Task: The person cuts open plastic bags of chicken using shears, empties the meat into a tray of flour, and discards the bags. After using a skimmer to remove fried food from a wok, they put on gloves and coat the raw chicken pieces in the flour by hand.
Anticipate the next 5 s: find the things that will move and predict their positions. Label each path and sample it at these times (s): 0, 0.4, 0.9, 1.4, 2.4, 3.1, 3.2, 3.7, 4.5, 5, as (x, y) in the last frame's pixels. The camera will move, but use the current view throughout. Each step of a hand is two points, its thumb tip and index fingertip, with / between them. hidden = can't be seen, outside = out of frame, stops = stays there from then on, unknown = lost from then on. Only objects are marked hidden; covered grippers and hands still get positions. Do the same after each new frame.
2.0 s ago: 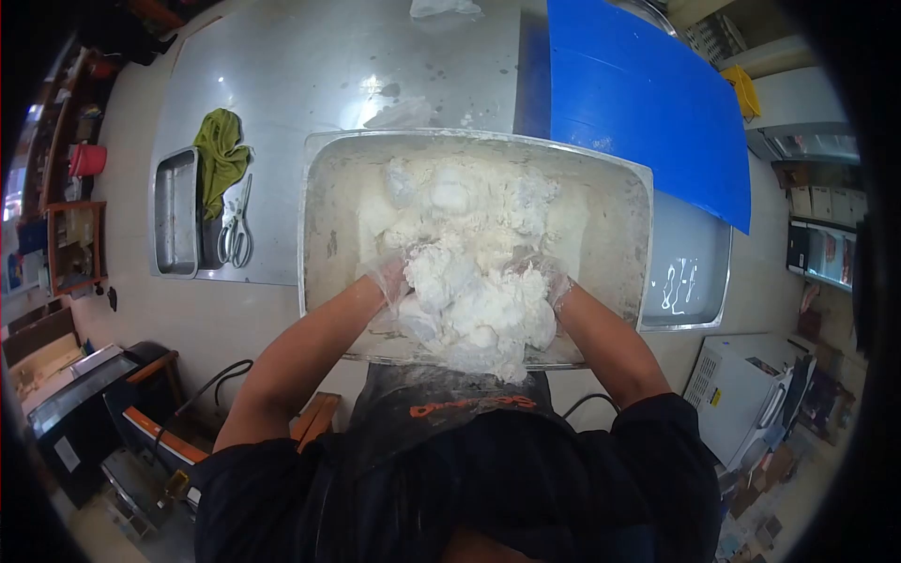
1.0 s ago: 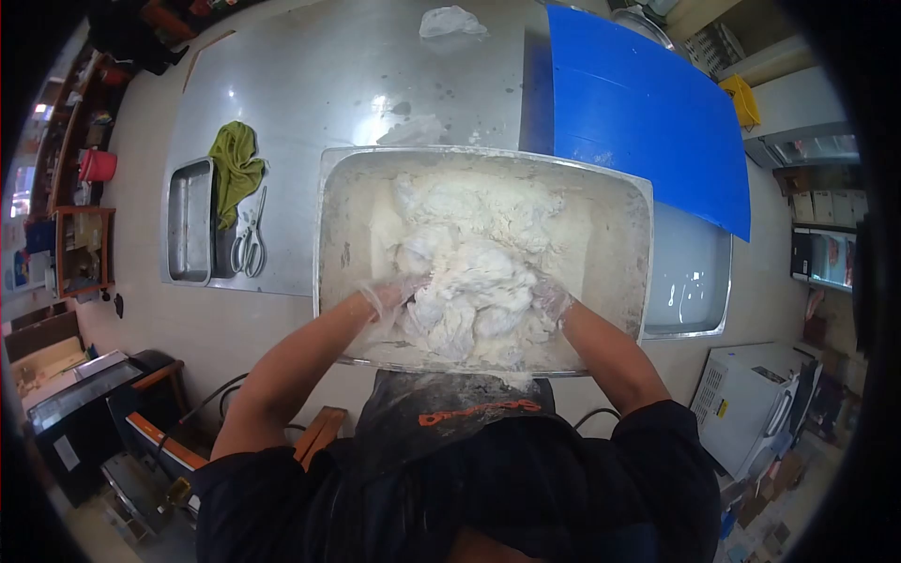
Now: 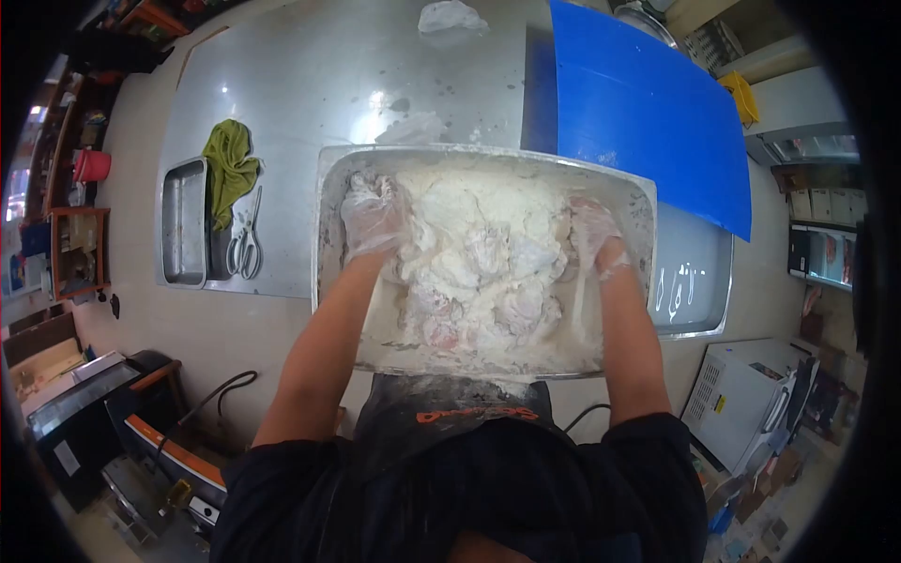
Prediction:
flour-coated raw chicken pieces: (476, 274) (477, 260) (485, 279) (492, 279) (478, 258) (480, 271) (475, 273) (498, 280) (482, 281) (488, 276)
left hand: (398, 188)/(371, 184) (439, 178)/(438, 181) (428, 249)/(397, 247) (459, 272)/(468, 272) (428, 203)/(432, 198) (444, 255)/(465, 264) (440, 253)/(464, 255) (428, 257)/(430, 203) (469, 285)/(470, 243) (464, 306)/(475, 233)
right hand: (574, 209)/(564, 202) (515, 196)/(498, 193) (537, 243)/(532, 234) (512, 255)/(495, 244) (548, 206)/(534, 206) (530, 257)/(516, 248) (523, 255)/(506, 239) (558, 284)/(543, 234) (519, 280)/(496, 253) (533, 319)/(517, 259)

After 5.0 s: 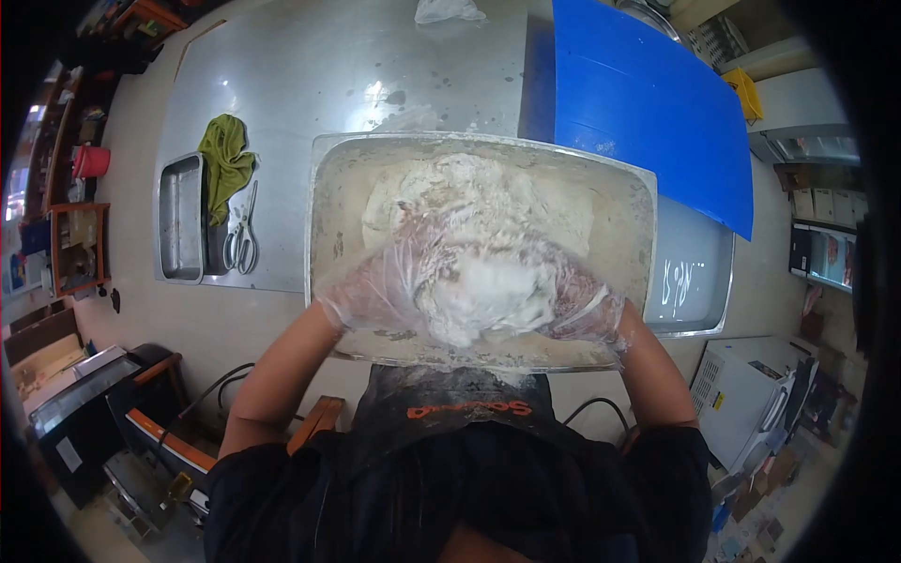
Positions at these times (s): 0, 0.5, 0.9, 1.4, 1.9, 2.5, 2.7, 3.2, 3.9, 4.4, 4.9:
flour-coated raw chicken pieces: (479, 274) (472, 247) (467, 246) (473, 260) (470, 260) (462, 268) (470, 271) (471, 275) (468, 265) (464, 260) (460, 245)
left hand: (453, 305)/(465, 231) (392, 168)/(396, 177) (424, 186)/(436, 181) (415, 258)/(400, 252) (450, 258)/(450, 239) (405, 284)/(389, 274) (428, 267)/(429, 270) (436, 282)/(440, 261) (441, 271)/(430, 273) (456, 300)/(455, 270) (388, 199)/(375, 186)
right hand: (526, 317)/(509, 257) (553, 192)/(551, 174) (529, 219)/(507, 207) (542, 230)/(538, 227) (518, 243)/(493, 229) (540, 257)/(534, 262) (519, 268)/(507, 272) (531, 284)/(511, 275) (535, 273)/(525, 256) (518, 257)/(487, 244) (566, 220)/(564, 200)

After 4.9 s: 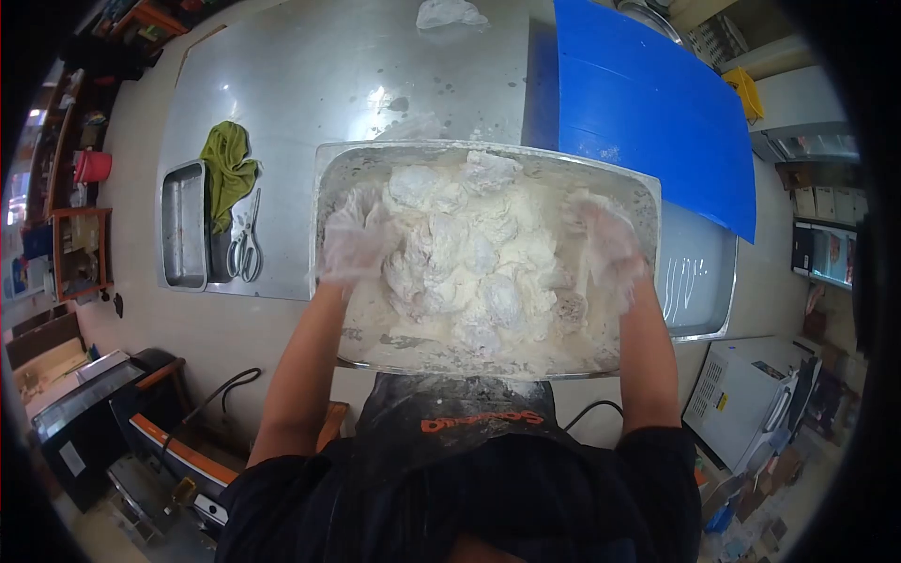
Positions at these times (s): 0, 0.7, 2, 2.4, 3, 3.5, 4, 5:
flour-coated raw chicken pieces: (465, 253) (468, 253) (463, 268) (457, 257) (471, 271) (475, 282) (486, 257) (473, 270)
left hand: (393, 209)/(378, 194) (416, 189)/(427, 190) (430, 256)/(426, 215) (390, 162)/(406, 171) (394, 255)/(381, 243) (456, 258)/(462, 255) (443, 267)/(454, 218) (444, 280)/(455, 281)
right hand: (570, 227)/(568, 206) (547, 259)/(532, 251) (534, 289)/(527, 233) (508, 181)/(500, 180) (555, 232)/(550, 229) (514, 249)/(494, 247) (566, 244)/(539, 229) (514, 260)/(491, 261)

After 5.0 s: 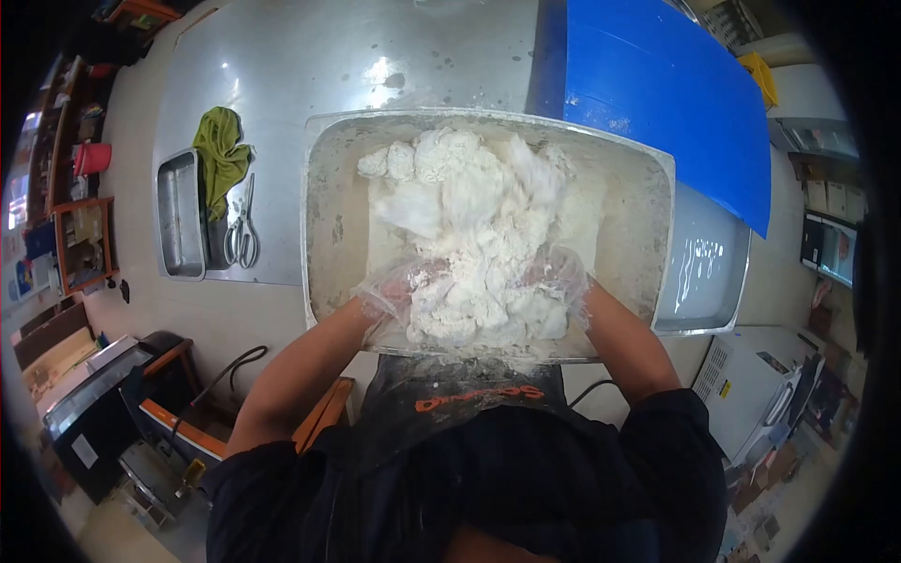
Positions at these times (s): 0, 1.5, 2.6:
flour-coated raw chicken pieces: (472, 256) (455, 215) (455, 215)
left hand: (441, 266)/(453, 266) (441, 268)/(461, 261) (380, 255)/(450, 250)
right hand: (515, 245)/(492, 244) (506, 279)/(495, 246) (500, 298)/(479, 287)

